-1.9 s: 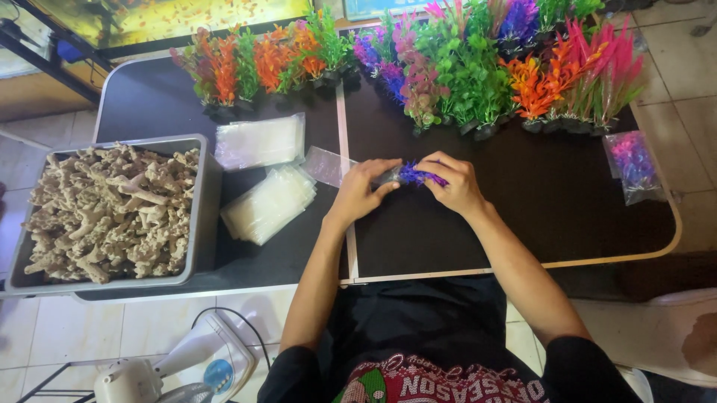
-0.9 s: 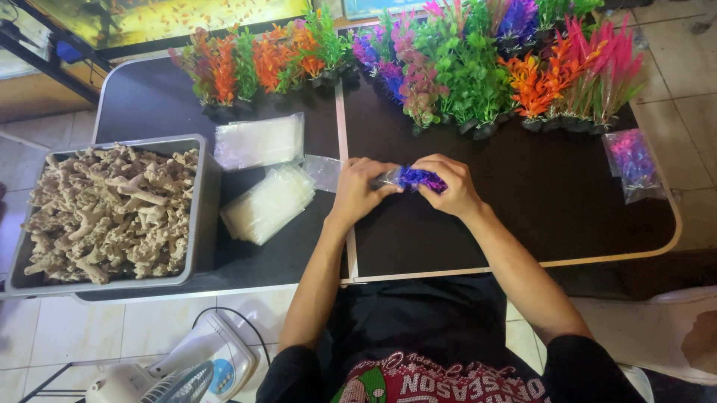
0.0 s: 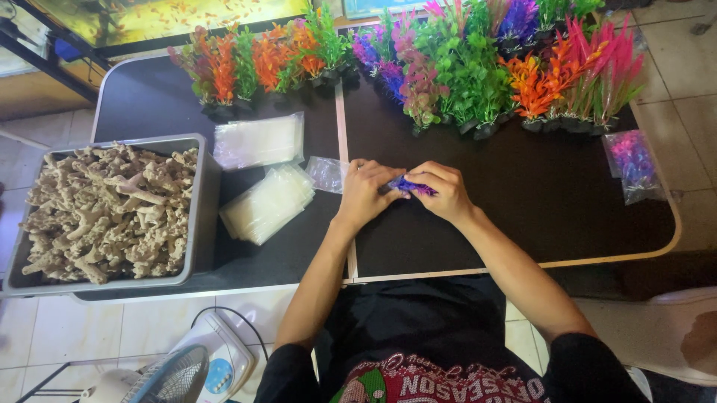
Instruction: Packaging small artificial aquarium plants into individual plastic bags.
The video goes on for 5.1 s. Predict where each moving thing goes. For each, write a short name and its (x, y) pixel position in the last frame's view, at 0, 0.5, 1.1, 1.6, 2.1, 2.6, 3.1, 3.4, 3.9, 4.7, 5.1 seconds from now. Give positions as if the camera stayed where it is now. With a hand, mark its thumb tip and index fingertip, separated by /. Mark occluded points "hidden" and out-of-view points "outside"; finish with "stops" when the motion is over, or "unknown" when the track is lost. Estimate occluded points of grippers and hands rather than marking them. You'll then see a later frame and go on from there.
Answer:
purple and blue artificial plant: (406, 185) (414, 171) (406, 181) (402, 176) stops
clear plastic bag: (342, 177) (360, 152) (354, 152) (339, 134) (352, 137) (360, 134) (366, 135) (366, 135) (369, 135) (370, 136) (362, 135)
left hand: (405, 198)/(405, 174) (412, 189)/(405, 179) (414, 179)/(397, 150) (400, 169)/(388, 155) (407, 170)/(396, 150) (409, 174)/(402, 158) (414, 175)/(408, 163) (415, 176)/(410, 165) (416, 177)/(411, 166) (417, 176)/(412, 171) (412, 171)/(406, 170)
right hand: (408, 182)/(405, 179) (413, 171)/(415, 165) (411, 172)/(410, 169) (395, 190)/(402, 160) (403, 183)/(402, 170) (406, 180)/(405, 171) (406, 180)/(406, 171) (407, 179)/(407, 170) (407, 181)/(410, 171) (404, 181)/(409, 171) (406, 183)/(411, 157)

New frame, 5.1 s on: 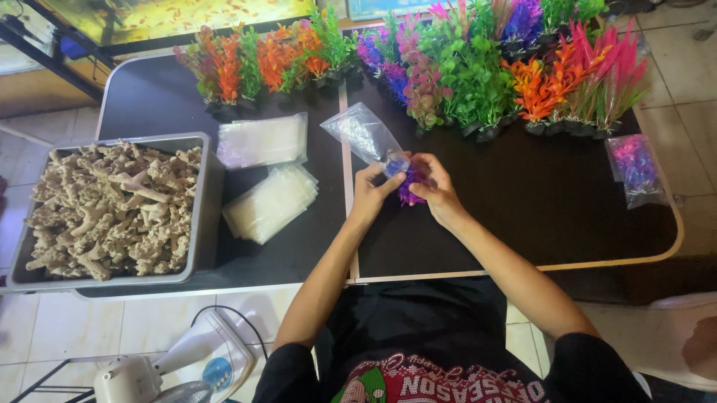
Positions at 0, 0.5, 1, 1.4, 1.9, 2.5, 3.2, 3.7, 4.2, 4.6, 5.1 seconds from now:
clear plastic bag: (365, 135) (361, 136) (365, 137) (369, 137) (370, 139) (373, 140) (373, 140) (363, 141) (356, 157) (360, 150) (370, 142)
left hand: (415, 172)/(409, 170) (409, 169)/(405, 166) (412, 173)/(407, 169) (415, 173)/(411, 170) (419, 175)/(414, 172) (421, 178)/(418, 175) (422, 181)/(416, 174) (415, 182)/(406, 166) (410, 185)/(403, 156) (413, 185)/(409, 159) (418, 184)/(416, 172)
right hand: (409, 184)/(414, 158) (402, 191)/(406, 161) (406, 185)/(410, 174) (407, 184)/(412, 176) (409, 183)/(414, 176) (410, 182)/(417, 176) (410, 181)/(417, 175) (408, 183)/(414, 176) stops

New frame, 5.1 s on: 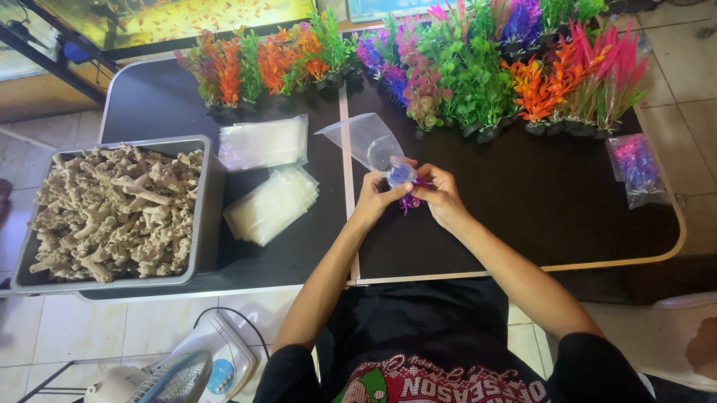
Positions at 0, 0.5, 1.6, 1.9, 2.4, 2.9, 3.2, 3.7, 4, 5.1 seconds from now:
clear plastic bag: (370, 143) (377, 140) (379, 139) (380, 137) (387, 137) (387, 135) (380, 135) (372, 138) (360, 141) (377, 134)
left hand: (418, 185)/(416, 173) (419, 186)/(414, 172) (414, 185)/(411, 169) (417, 187)/(413, 173) (419, 189)/(417, 179) (417, 191)/(418, 175) (410, 187)/(411, 163) (408, 177)/(406, 167) (399, 172)/(394, 168) (408, 178)/(400, 161)
right hand: (406, 187)/(413, 181) (410, 186)/(416, 179) (410, 187)/(413, 180) (410, 187)/(415, 180) (410, 184)/(414, 179) (411, 184)/(416, 177) (412, 184)/(414, 178) (413, 185)/(410, 174) (417, 192)/(409, 158) (407, 186)/(407, 179)

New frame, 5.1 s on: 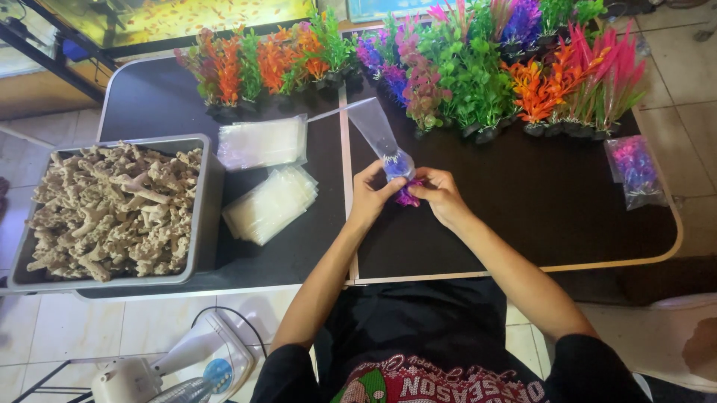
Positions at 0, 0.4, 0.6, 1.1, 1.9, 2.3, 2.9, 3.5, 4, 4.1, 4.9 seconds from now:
purple and blue artificial plant: (400, 174) (401, 173) (403, 175) (403, 174) (407, 175) (408, 175) (404, 166) (388, 166) stops
clear plastic bag: (378, 134) (379, 134) (380, 136) (383, 137) (390, 140) (393, 140) (386, 133) (361, 135) stops
left hand: (408, 179)/(400, 161) (409, 180)/(403, 162) (411, 182)/(405, 163) (412, 185)/(408, 165) (418, 189)/(415, 166) (418, 192)/(417, 170) (411, 184)/(404, 151) (394, 164)/(390, 146) stops
right hand: (406, 187)/(406, 179) (409, 185)/(409, 178) (409, 186)/(409, 179) (411, 187)/(412, 179) (413, 184)/(415, 182) (414, 183)/(417, 181) (409, 182)/(418, 175) (416, 180)/(410, 158) (404, 191)/(403, 166) (403, 190)/(401, 171) (401, 189)/(401, 177)

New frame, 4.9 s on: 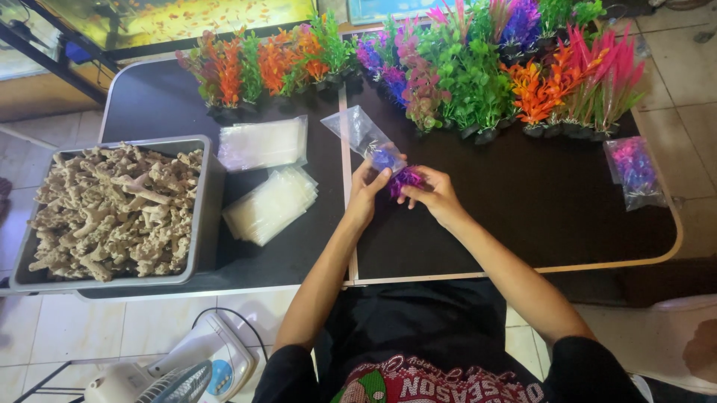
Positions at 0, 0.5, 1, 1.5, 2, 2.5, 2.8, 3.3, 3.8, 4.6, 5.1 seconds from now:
clear plastic bag: (365, 138) (366, 139) (371, 143) (374, 144) (371, 141) (372, 145) (375, 146) (377, 148) stops
left hand: (395, 167)/(394, 149) (401, 175)/(394, 146) (407, 180)/(400, 152) (410, 184)/(403, 155) (400, 177)/(398, 150) (407, 179)/(397, 157) (410, 181)/(400, 159) (413, 184)/(404, 164) (416, 187)/(407, 159) stops
right hand: (400, 189)/(401, 178) (403, 186)/(408, 183) (405, 189)/(411, 189) stops

